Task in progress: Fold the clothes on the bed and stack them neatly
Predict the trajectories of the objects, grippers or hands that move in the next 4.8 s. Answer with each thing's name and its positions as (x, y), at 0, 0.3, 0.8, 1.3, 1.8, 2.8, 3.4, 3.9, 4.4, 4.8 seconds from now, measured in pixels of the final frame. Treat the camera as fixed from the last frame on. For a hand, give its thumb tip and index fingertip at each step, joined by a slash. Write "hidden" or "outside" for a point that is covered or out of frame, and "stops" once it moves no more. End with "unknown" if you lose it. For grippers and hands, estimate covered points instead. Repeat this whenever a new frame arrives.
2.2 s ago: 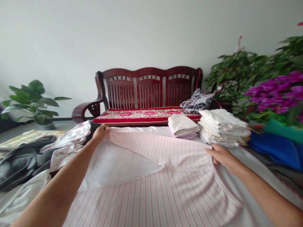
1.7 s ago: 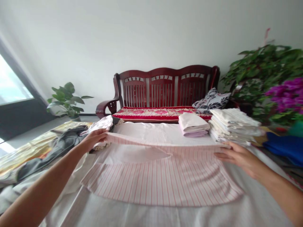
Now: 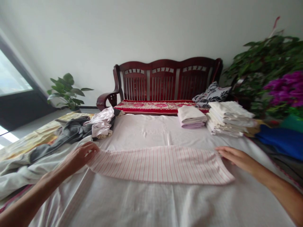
pink striped pants: (161, 165) (162, 164) (173, 140) (172, 132) (172, 132) (172, 132) (172, 132) (168, 137) (168, 137) (169, 118)
left hand: (95, 153)/(99, 151) (105, 156)/(105, 152) (117, 130)/(116, 127) (143, 128)/(145, 123) (158, 137)/(156, 129) (136, 130)/(135, 126) (136, 130)/(136, 126) (134, 130)/(135, 127) (129, 130)/(129, 129) (123, 119)/(124, 118)
right hand: (218, 152)/(216, 152) (208, 154)/(212, 155) (216, 137)/(217, 136) (208, 136)/(207, 133) (192, 145)/(190, 137) (184, 141)/(187, 133) (201, 142)/(202, 133) (210, 139)/(206, 137) (213, 142)/(210, 142) (223, 128)/(218, 127)

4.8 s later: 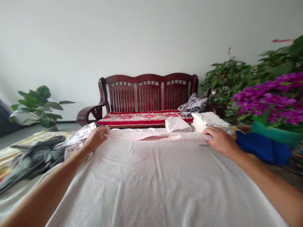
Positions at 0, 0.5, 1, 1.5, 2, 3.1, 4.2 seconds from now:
pink striped pants: (155, 136) (156, 158) (157, 159) (158, 156) (159, 158) (159, 160) (161, 160)
left hand: (106, 136)/(107, 136) (105, 156)/(109, 156) (121, 169)/(133, 164) (165, 185)/(167, 171) (178, 178)/(176, 171) (106, 155)/(106, 153) (162, 158)/(161, 148)
right hand: (207, 139)/(202, 138) (215, 162)/(205, 160) (207, 164)/(199, 161) (174, 162)/(175, 164) (176, 160)/(177, 163) (172, 170)/(167, 160) (169, 172)/(166, 159)

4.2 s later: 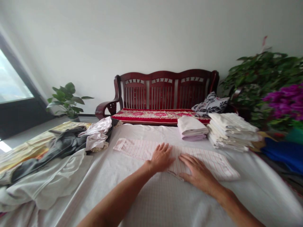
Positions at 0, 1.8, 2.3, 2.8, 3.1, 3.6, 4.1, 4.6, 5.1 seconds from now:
pink striped pants: (171, 158) (165, 158) (167, 156) (167, 150) (166, 152) (166, 152) (167, 153) (163, 151) (162, 152)
left hand: (173, 157)/(172, 147) (127, 142)/(132, 137) (124, 138)/(125, 136) (121, 141)/(121, 140) (116, 147)/(121, 148) (128, 149)/(131, 151) (131, 148)/(134, 151) (170, 151)/(177, 154) (208, 169)/(207, 155)

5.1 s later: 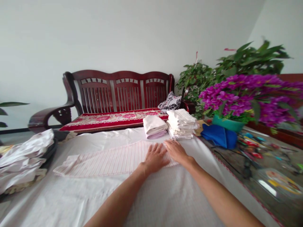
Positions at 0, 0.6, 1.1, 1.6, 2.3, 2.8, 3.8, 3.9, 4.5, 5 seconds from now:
pink striped pants: (127, 158) (127, 158) (126, 159) (125, 158) (126, 159) (125, 160) (141, 157) (141, 157) (141, 157) (128, 157)
left hand: (169, 162)/(167, 149) (162, 160)/(159, 146) (170, 169)/(170, 157) (161, 137)/(162, 141) (168, 157)/(172, 156) (162, 165)/(171, 161) (108, 169)/(109, 158) (90, 170)/(93, 161) (60, 171)/(60, 173) (64, 167)/(65, 164)
right hand: (167, 146)/(163, 142) (169, 151)/(165, 144) (181, 153)/(177, 153) (169, 160)/(162, 157) (183, 148)/(175, 148) (180, 153)/(178, 146) (170, 160)/(165, 153) (170, 157)/(165, 152) (99, 153)/(94, 151) (75, 155)/(72, 151)

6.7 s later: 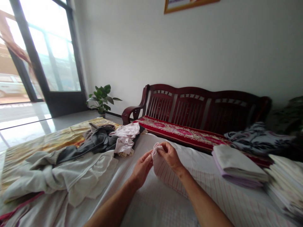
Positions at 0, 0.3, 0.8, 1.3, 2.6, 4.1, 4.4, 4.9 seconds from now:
left hand: (154, 154)/(158, 148) (157, 159)/(159, 149) (153, 154)/(157, 149) (153, 154)/(158, 153) (150, 150)/(149, 153) (171, 178)/(173, 177) (174, 186)/(174, 188) (171, 185)/(171, 188)
right hand: (157, 148)/(159, 148) (156, 149)/(158, 151) (153, 153)/(156, 152) (153, 152)/(155, 150) (155, 140)/(155, 143) (217, 204)/(213, 203) (220, 214)/(220, 219) (221, 215)/(222, 222)

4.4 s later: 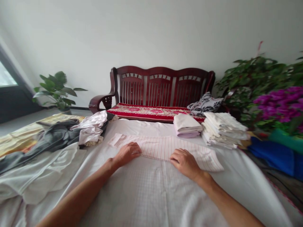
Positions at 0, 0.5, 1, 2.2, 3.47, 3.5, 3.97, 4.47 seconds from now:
left hand: (140, 153)/(141, 154) (138, 153)/(138, 155) (143, 151)/(141, 155) (155, 154)/(158, 146) (137, 142)/(139, 137) (134, 142)/(136, 137) (117, 138)/(116, 136) unknown
right hand: (171, 159)/(171, 161) (171, 159)/(172, 163) (178, 155)/(176, 158) (212, 152)/(209, 144) (190, 156)/(188, 146) (190, 156)/(188, 146) (191, 156)/(190, 148) (195, 154)/(190, 148)

